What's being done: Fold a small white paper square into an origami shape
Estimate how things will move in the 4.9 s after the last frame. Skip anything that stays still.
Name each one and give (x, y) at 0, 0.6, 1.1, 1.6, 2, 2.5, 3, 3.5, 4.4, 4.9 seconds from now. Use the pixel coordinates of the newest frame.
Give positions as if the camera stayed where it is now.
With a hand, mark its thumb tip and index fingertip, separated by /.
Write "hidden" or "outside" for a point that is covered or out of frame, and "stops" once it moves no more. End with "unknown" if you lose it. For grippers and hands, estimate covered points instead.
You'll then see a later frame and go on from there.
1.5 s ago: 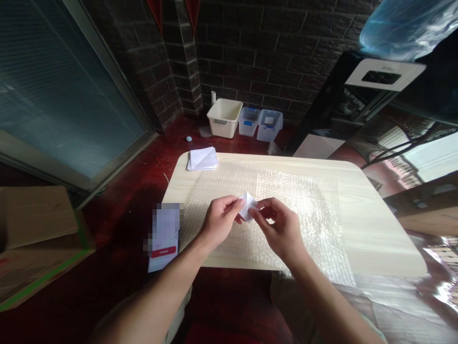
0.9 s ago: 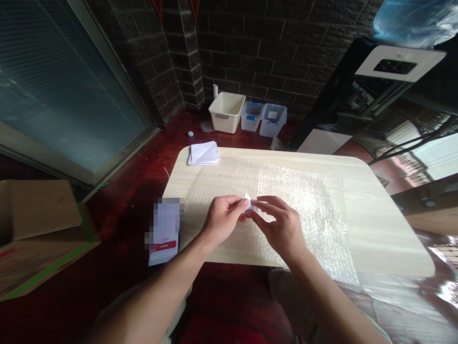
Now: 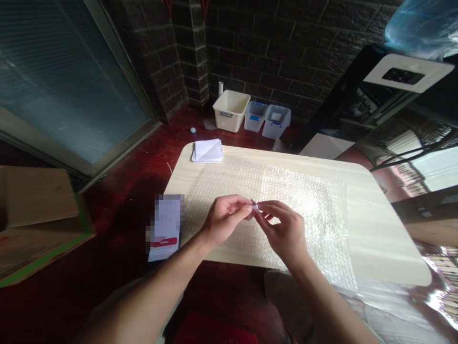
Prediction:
right hand: (255, 210)/(252, 210) (252, 212)/(259, 203) (261, 207)/(259, 218) (254, 214)/(249, 206) (252, 215)/(253, 218) (258, 209)/(258, 213) (260, 205)/(259, 208) (260, 206)/(259, 200) (255, 209)/(257, 198) (253, 210)/(254, 199)

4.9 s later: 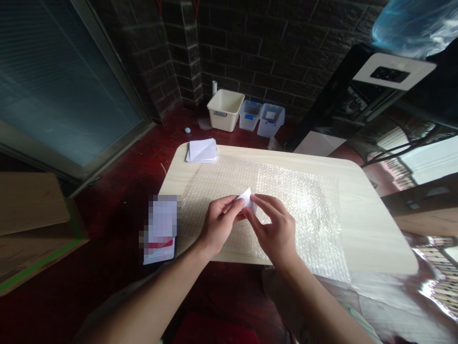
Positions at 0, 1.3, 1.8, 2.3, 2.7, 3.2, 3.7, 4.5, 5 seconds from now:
small white origami paper: (246, 200) (251, 202) (255, 207) (246, 209) (251, 204) (251, 208) (253, 208) (248, 208) (246, 207)
left hand: (246, 199)/(250, 205) (246, 207)/(258, 204) (255, 211)/(256, 212) (250, 212)/(258, 216) (252, 208)/(249, 215) (255, 213)/(252, 223) (255, 210)/(251, 220) (252, 210)/(249, 219) (253, 212)/(252, 215)
right hand: (248, 209)/(249, 197) (250, 207)/(249, 207) (258, 205)/(259, 213) (257, 210)/(255, 216) (252, 214)/(251, 216) (253, 214)/(254, 218) (254, 209)/(257, 216) (252, 215)/(251, 212) (252, 214)/(253, 210)

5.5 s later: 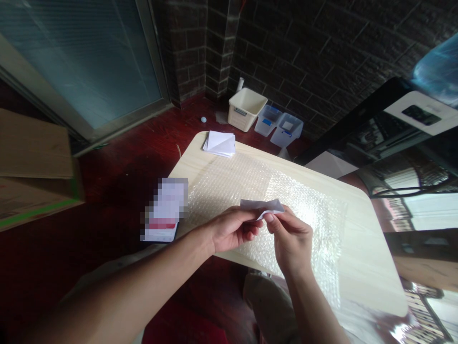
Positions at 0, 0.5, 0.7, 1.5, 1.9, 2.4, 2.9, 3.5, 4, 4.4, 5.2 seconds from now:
small white origami paper: (263, 207) (263, 208) (263, 207) (264, 208) (269, 208) (261, 213) (261, 212) (268, 216) stops
left hand: (263, 212)/(263, 219) (259, 201)/(251, 199) (264, 206)/(262, 209) (253, 193)/(256, 198) (270, 216)/(261, 221) (267, 217)/(259, 221) (269, 217)/(269, 216) (275, 222)/(270, 222) (275, 229)/(266, 223) (272, 219)/(262, 221) (266, 211)/(259, 226)
right hand: (265, 216)/(268, 214) (263, 214)/(266, 210) (260, 214)/(261, 210) (268, 213)/(268, 218) (277, 212)/(275, 227) (269, 219)/(271, 217) (268, 221)/(271, 217) (276, 223)/(281, 221) (270, 224)/(271, 219) stops

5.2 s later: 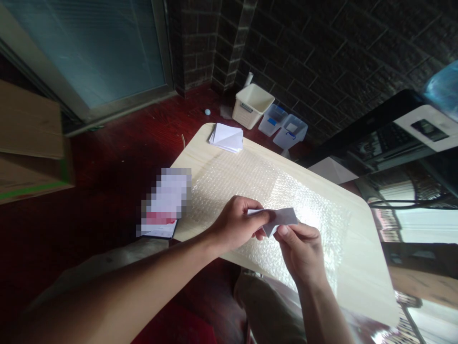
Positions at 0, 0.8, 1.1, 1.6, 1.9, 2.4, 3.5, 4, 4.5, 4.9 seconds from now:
small white origami paper: (276, 219) (269, 219) (269, 219) (263, 218) (261, 220) (258, 221) (273, 218) (275, 219) (280, 214) (275, 208)
left hand: (278, 214)/(269, 229) (271, 220)/(265, 226) (272, 220)/(267, 227) (266, 223)/(264, 221) (266, 221)/(264, 225) (263, 221)/(265, 227) (279, 226)/(276, 219) (278, 228)/(270, 199) (286, 228)/(280, 223) (282, 220)/(272, 219)
right hand: (279, 228)/(284, 225) (272, 230)/(274, 224) (272, 229)/(275, 224) (272, 230)/(273, 227) (268, 231)/(268, 229) (264, 231)/(265, 235) (283, 225)/(272, 216) (284, 227)/(278, 230) (285, 219)/(282, 225) (280, 218)/(277, 225)

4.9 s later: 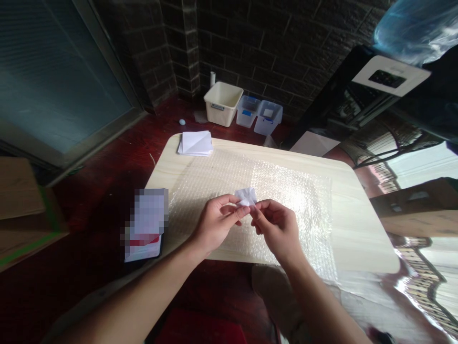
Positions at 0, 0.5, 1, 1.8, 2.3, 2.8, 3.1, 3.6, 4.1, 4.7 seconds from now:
small white origami paper: (245, 199) (245, 213) (246, 208) (248, 209) (243, 205) (248, 208) (243, 208) (230, 210) (241, 241) (265, 256)
left hand: (253, 208)/(248, 209) (246, 201)/(240, 206) (248, 206)/(246, 201) (249, 216)/(259, 213) (245, 204)/(248, 206) (249, 204)/(247, 207) (244, 201)/(242, 208) (233, 188)/(236, 219) (247, 225)/(248, 224) (264, 242)/(270, 233)
right hand: (248, 207)/(252, 214) (250, 206)/(250, 217) (249, 205)/(249, 208) (246, 209)/(248, 202) (248, 207)/(251, 196) (253, 204)/(253, 209) (256, 199)/(252, 213) (242, 199)/(242, 205) (249, 224)/(246, 220) (281, 232)/(271, 219)

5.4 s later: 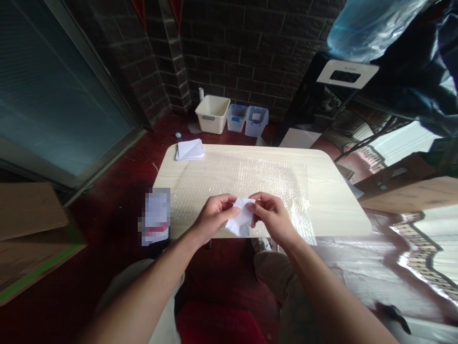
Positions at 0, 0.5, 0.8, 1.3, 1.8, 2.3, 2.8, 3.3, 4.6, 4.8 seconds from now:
small white origami paper: (242, 216) (232, 217) (228, 220) (229, 214) (232, 212) (229, 207) (230, 209) (230, 208) (236, 197) (238, 198)
left hand: (245, 210)/(244, 207) (228, 204)/(235, 200) (239, 209)/(238, 209) (235, 200)/(238, 206) (233, 198)/(229, 216) (229, 196)/(228, 208) (228, 194)/(222, 211) (228, 195)/(222, 212) (237, 207)/(241, 206) (237, 209)/(240, 210)
right hand: (247, 203)/(247, 204) (248, 202)/(245, 206) (238, 204)/(237, 201) (237, 203)/(239, 207) (238, 202)/(237, 204) (232, 209)/(225, 195) (234, 202)/(238, 209) (234, 207)/(232, 198) (234, 202)/(237, 194) (233, 202)/(237, 195)

